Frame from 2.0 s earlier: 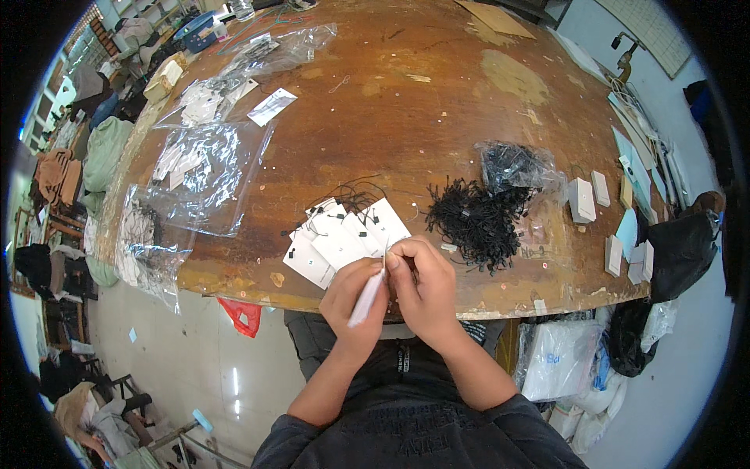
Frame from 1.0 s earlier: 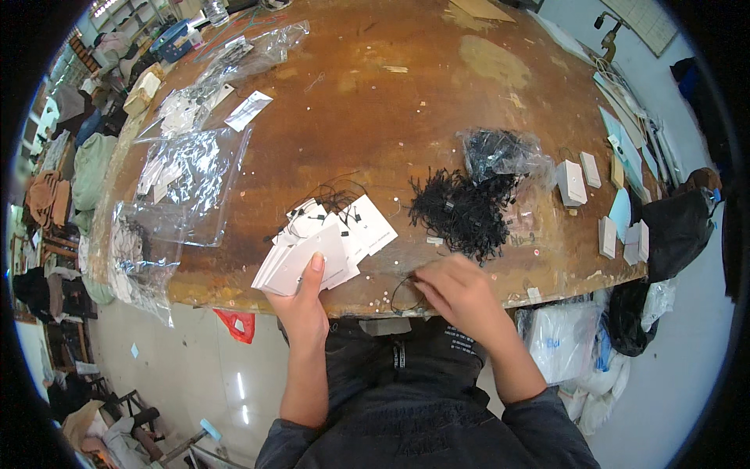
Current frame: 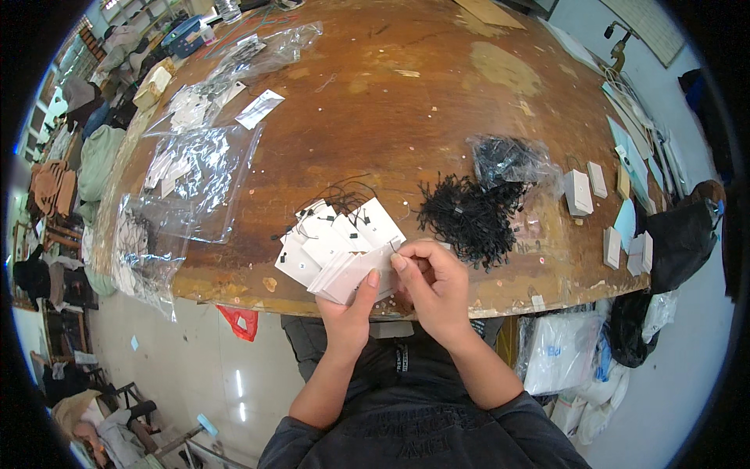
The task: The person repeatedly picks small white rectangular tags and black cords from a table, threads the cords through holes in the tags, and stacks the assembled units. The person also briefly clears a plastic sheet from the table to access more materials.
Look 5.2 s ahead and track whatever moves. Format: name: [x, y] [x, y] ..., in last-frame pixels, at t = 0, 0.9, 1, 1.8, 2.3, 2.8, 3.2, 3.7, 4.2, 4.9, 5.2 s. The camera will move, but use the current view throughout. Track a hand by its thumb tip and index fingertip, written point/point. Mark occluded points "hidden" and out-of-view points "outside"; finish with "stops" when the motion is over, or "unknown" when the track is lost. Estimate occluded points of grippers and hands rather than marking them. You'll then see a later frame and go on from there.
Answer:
stack of white tags: [352, 274] [354, 292] [378, 308] [285, 266] [351, 278] [342, 270] [341, 270] [342, 274] [345, 283] [386, 325] [264, 268]
black cord: hidden hidden hidden [489, 202] [483, 225] [439, 258] [379, 256] [382, 251] [386, 252] hidden hidden
white paper tag: [375, 263] [378, 273] [388, 256] [348, 240] hidden hidden hidden hidden hidden hidden hidden
white paper tag: hidden hidden hidden hidden hidden hidden [362, 260] [366, 259] [371, 258] [395, 274] [340, 247]
left hand: [373, 272]/[356, 250] [387, 283]/[382, 270] [389, 287]/[389, 271] [281, 257]/[273, 239] [350, 270]/[355, 242] [336, 262]/[346, 237] [358, 262]/[352, 241] [364, 268]/[355, 249] [372, 268]/[364, 256] [389, 293]/[387, 284] [282, 249]/[277, 242]
right hand: [397, 261]/[398, 257] [403, 266]/[404, 261] [404, 265]/[407, 261] [497, 199]/[497, 202] [493, 206]/[489, 205] [460, 244]/[460, 251] [383, 265]/[382, 248] [387, 258]/[389, 239] [390, 258]/[398, 251] [462, 214]/[465, 231] [498, 198]/[498, 210]

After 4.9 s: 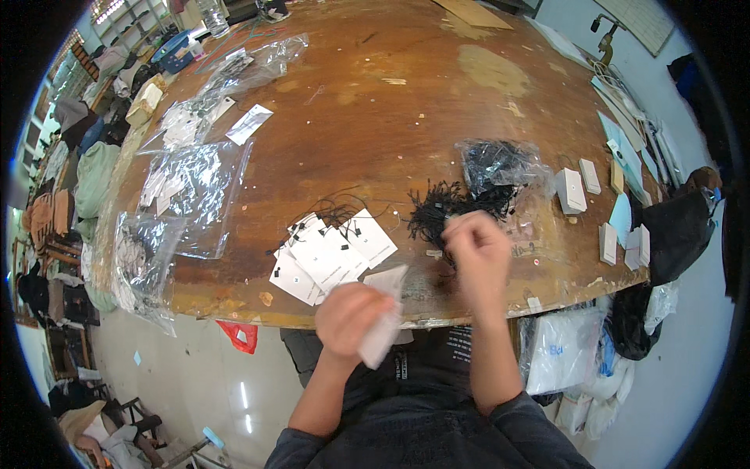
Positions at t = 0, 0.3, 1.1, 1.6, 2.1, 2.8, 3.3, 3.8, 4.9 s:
stack of white tags: [381, 334] [259, 283] [380, 311] [345, 282] [330, 292] [278, 270] [277, 288] [367, 302] [332, 276]
black cord: hidden [488, 206] [394, 282] [436, 265] [363, 261] hidden hidden hidden hidden
black cord: hidden hidden hidden hidden hidden [470, 197] [528, 198] [401, 296] [387, 259]
white paper tag: [387, 284] [332, 259] [332, 259] hidden hidden hidden hidden hidden hidden
left hand: [382, 303]/[380, 294] [276, 264]/[271, 257] [399, 312]/[400, 298] [351, 276]/[340, 251] [358, 282]/[345, 265] [308, 259]/[291, 249] [294, 280]/[294, 256] [382, 306]/[387, 286] [349, 271]/[337, 253]
right hand: [452, 222]/[455, 238] [488, 202]/[489, 214] [414, 276]/[423, 286] [440, 250]/[446, 253] [366, 266]/[371, 261] [473, 200]/[481, 209] [512, 193]/[506, 196] [415, 290]/[419, 289] [393, 262]/[390, 254]

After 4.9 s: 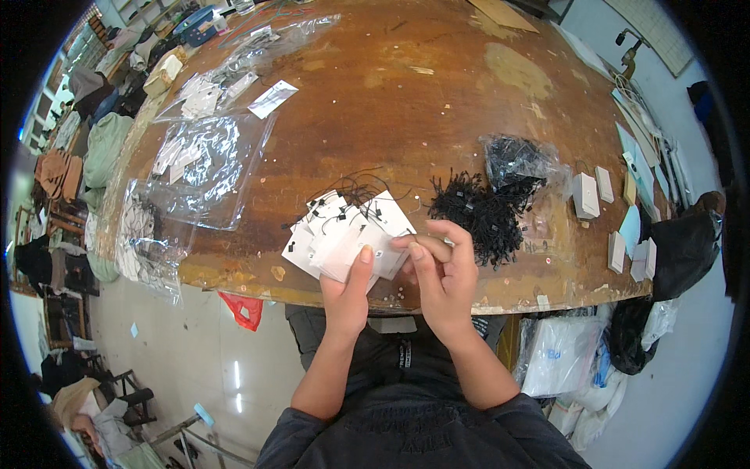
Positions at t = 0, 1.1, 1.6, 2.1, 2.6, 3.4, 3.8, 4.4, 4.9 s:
stack of white tags: [349, 254] [404, 317] [286, 249] [391, 290] [351, 261] [353, 270] [389, 290] [265, 246] [312, 267]
black cord: [408, 240] [425, 254] hidden hidden hidden hidden hidden hidden hidden
black cord: hidden hidden [497, 193] [401, 247] [455, 253] [398, 242] [393, 240] hidden hidden
white paper tag: [382, 251] [404, 260] [356, 234] [356, 234] hidden hidden hidden hidden hidden
white paper tag: hidden hidden hidden hidden hidden [382, 249] [378, 238] [353, 233] [353, 233]
left hand: [368, 250]/[356, 232] [396, 287]/[407, 276] [295, 238]/[291, 222] [396, 275]/[394, 245] [354, 248]/[356, 230] [381, 260]/[371, 247] [387, 270]/[389, 254] [265, 233]/[258, 218] [332, 256]/[312, 240]
right hand: [413, 245]/[411, 236] [441, 222]/[448, 238] [511, 197]/[511, 200] [429, 249]/[423, 234] [494, 247]/[488, 259] [402, 249]/[407, 245] [402, 249]/[399, 249] [497, 200]/[504, 205] [498, 207]/[505, 209]

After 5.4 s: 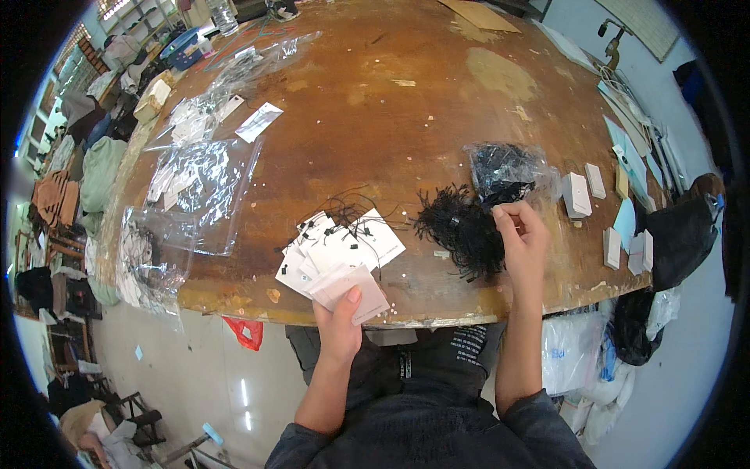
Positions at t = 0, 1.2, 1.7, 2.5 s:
stack of white tags: [350, 293] [374, 296] [351, 297] [269, 266]
black cord: [492, 212] [450, 268] [382, 265] hidden
left hand: [355, 289]/[345, 263] [383, 294]/[388, 271] [382, 285]/[372, 269] [266, 257]/[259, 240]
right hand: [503, 211]/[502, 216] [497, 229]/[495, 235] [392, 267]/[393, 266] [490, 217]/[495, 221]

